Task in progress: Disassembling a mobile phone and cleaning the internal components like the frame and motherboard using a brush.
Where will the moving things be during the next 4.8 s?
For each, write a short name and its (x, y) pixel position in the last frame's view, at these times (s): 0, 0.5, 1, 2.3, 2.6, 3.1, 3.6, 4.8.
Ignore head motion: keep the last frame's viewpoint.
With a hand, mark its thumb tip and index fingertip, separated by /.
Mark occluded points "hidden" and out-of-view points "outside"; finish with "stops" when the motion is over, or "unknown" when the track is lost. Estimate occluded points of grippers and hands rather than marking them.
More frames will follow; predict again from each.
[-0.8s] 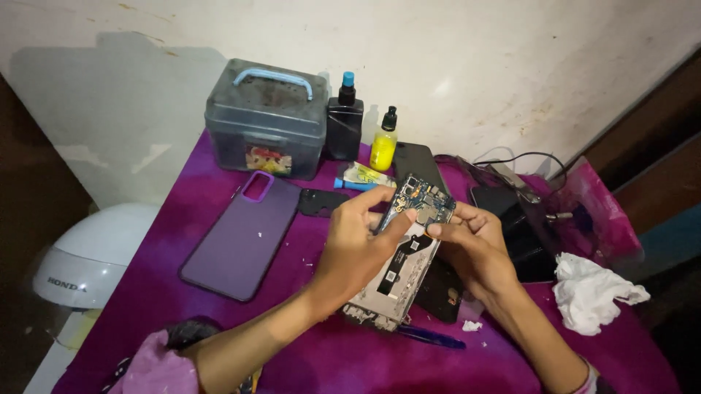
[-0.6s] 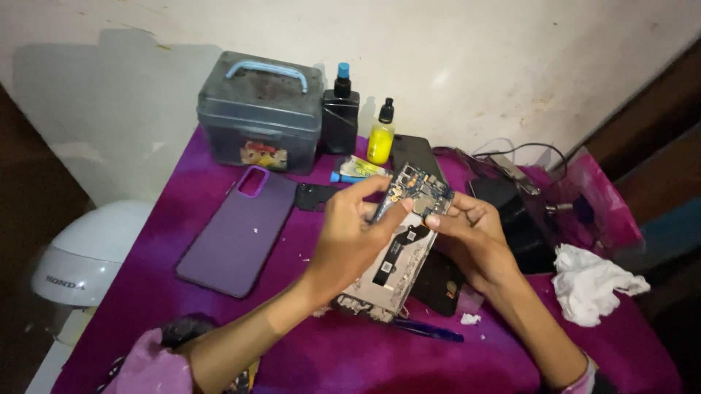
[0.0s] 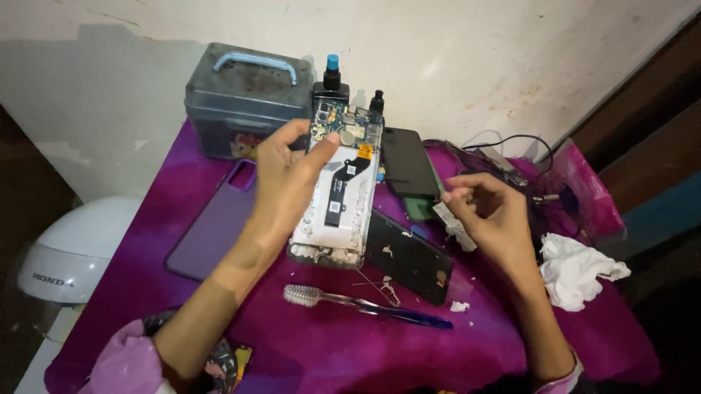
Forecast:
opened phone frame with motherboard: (338, 186) (336, 185) (341, 195) (360, 216) (366, 221) (362, 229) (364, 230) (367, 240)
left hand: (329, 142)/(327, 136) (327, 145)/(323, 138) (334, 151)/(331, 147) (361, 167)/(357, 162) (375, 172)/(369, 163) (385, 184)/(379, 170) (385, 183)/(382, 175) (388, 196)/(380, 211)
right hand: (441, 198)/(447, 181) (484, 177)/(493, 166) (469, 218)/(461, 208) (445, 221)/(465, 191) (448, 212)/(469, 201) (407, 174)/(409, 164) (411, 179)/(414, 166) (399, 177)/(397, 169)

